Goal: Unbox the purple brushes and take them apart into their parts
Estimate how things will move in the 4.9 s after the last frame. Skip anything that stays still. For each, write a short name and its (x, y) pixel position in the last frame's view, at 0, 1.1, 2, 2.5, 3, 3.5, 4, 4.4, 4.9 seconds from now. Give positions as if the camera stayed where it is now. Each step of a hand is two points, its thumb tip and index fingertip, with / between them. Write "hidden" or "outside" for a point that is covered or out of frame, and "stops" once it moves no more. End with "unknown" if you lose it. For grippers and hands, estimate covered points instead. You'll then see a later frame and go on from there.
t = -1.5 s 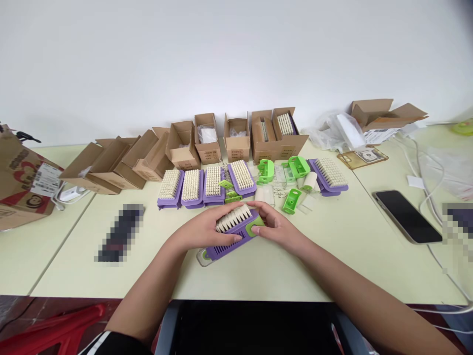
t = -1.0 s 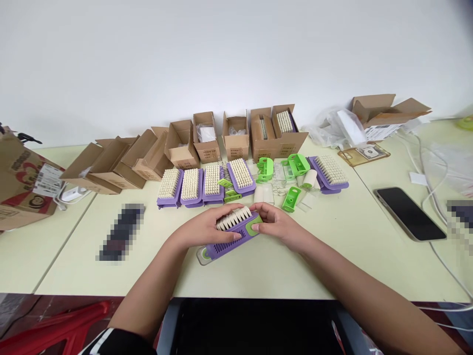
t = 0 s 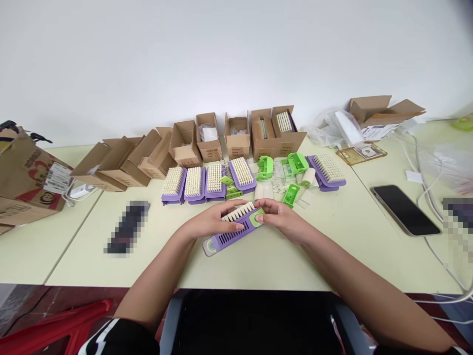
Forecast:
purple brush with white bristles and green end: (236, 227) (251, 200) (235, 243) (237, 245) (236, 245) (211, 339) outside outside outside
clear plastic cover: (209, 248) (284, 192) (258, 216) (259, 218) (258, 217) (264, 337) outside outside outside
white lint roller: (211, 246) (281, 192) hidden hidden hidden (259, 337) outside outside hidden
left hand: (245, 228)/(249, 203) (223, 197)/(235, 190) (256, 229)/(259, 226) (258, 229)/(258, 227) (259, 228)/(259, 226) outside/(248, 344) outside outside outside
right hand: (254, 218)/(254, 209) (286, 189)/(275, 180) (252, 214)/(256, 218) (253, 211)/(257, 218) (254, 213)/(257, 217) outside/(260, 335) outside outside outside

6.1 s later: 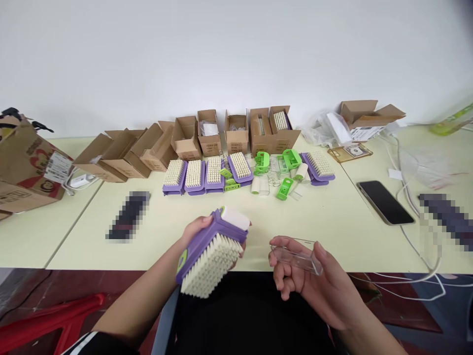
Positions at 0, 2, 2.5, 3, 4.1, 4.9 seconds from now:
purple brush with white bristles and green end: hidden hidden hidden (233, 219) (239, 210) (238, 209)
clear plastic cover: (296, 256) hidden hidden (318, 197) (310, 190) (310, 190)

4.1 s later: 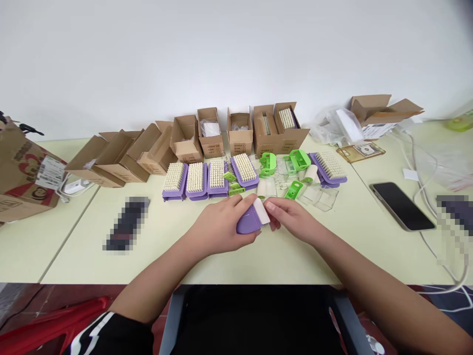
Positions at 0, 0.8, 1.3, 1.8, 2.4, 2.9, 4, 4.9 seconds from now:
purple brush with white bristles and green end: (248, 220) (246, 218) (247, 239) (247, 247) (248, 244) (253, 236) (256, 234) (257, 232)
white lint roller: (261, 211) (257, 206) (260, 206) (256, 209) (257, 201) (298, 172) (304, 171) (301, 177)
left hand: (255, 233)/(256, 198) (256, 231)/(252, 199) (256, 220)/(254, 207) (255, 227)/(249, 212) (255, 222)/(248, 203) (256, 215)/(250, 207) (255, 211)/(247, 206) (254, 209)/(246, 205)
right hand: (264, 206)/(269, 219) (251, 208)/(254, 218) (255, 207)/(258, 218) (251, 210)/(252, 223) (254, 198)/(260, 213) (300, 172)/(293, 167) (305, 173)/(308, 166) (297, 182)/(297, 174)

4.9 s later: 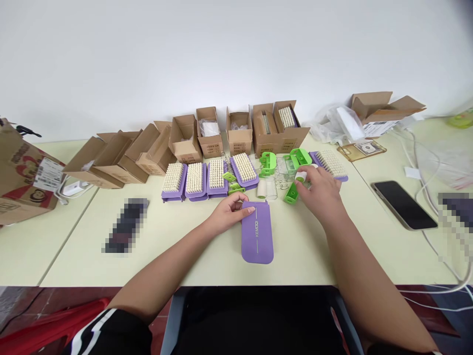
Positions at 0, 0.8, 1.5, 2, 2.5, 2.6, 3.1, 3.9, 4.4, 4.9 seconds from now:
purple brush with white bristles and green end: (257, 233) (261, 214) (265, 212) (266, 211) (267, 209) (267, 209) (267, 208) (268, 206) (265, 205) (265, 201)
small green insert brush: hidden (257, 207) (260, 210) (256, 211) (254, 210) (255, 209) (253, 208) (250, 205) (241, 197) (207, 171)
left hand: (255, 209)/(246, 205) (256, 230)/(246, 214) (254, 227)/(258, 218) (254, 226)/(256, 222) (255, 226)/(254, 219) (254, 226)/(254, 218) (253, 224)/(252, 218) (255, 219)/(248, 220) (243, 210)/(243, 198) (204, 178)/(197, 165)
right hand: (298, 181)/(298, 174) (261, 229)/(254, 198) (265, 229)/(257, 196) (266, 226)/(256, 196) (267, 224)/(258, 194) (267, 223)/(258, 193) (266, 223)/(258, 194) (266, 221)/(258, 192) (267, 220)/(259, 191) (265, 213)/(262, 186)

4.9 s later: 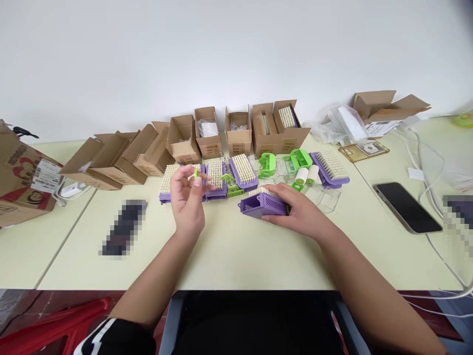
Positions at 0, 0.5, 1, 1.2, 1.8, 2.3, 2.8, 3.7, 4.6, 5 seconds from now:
purple brush with white bristles and green end: (264, 204) (262, 205) (263, 205) (263, 206) (260, 204) (257, 193) (245, 204) stops
small green insert brush: (202, 176) (218, 173) (234, 167) (232, 166) (227, 163) stops
left hand: (200, 182)/(194, 168) (222, 181)/(221, 167) (238, 176)/(244, 167) (240, 181)/(247, 169) (257, 219)/(258, 197) (243, 212)/(240, 190) (230, 214)/(211, 173) (238, 213)/(242, 188) (253, 216)/(249, 198) (251, 217)/(247, 201)
right hand: (264, 217)/(261, 189) (263, 218)/(260, 190) (262, 220)/(259, 193) (262, 221)/(259, 194) (260, 219)/(257, 190) (283, 195)/(272, 178) (263, 227)/(260, 188) (257, 226)/(260, 196) (261, 226)/(261, 202) (259, 228)/(258, 199)

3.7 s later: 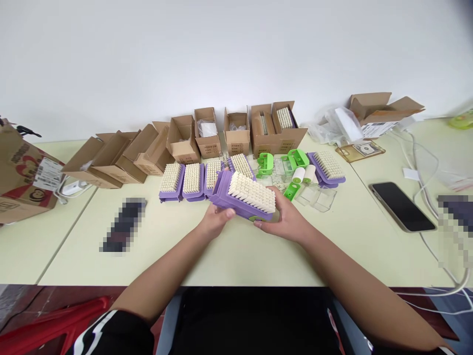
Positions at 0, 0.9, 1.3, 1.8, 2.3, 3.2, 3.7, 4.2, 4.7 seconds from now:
purple brush with white bristles and green end: (244, 197) (246, 198) (244, 199) (241, 198) (241, 198) (263, 202) (264, 228) (258, 217) (256, 215)
left hand: (235, 210)/(239, 186) (250, 213)/(246, 196) (247, 214)/(244, 198) (245, 211)/(240, 195) (246, 215)/(238, 198) (266, 234)/(244, 181) (240, 210)/(248, 191) (267, 242)/(257, 203) (263, 235)/(252, 204)
right hand: (253, 223)/(257, 194) (257, 222)/(258, 200) (255, 225)/(255, 197) (253, 223)/(252, 199) (250, 227)/(249, 198) (275, 194)/(267, 182) (254, 222)/(244, 202) (256, 239)/(254, 206) (252, 234)/(250, 207)

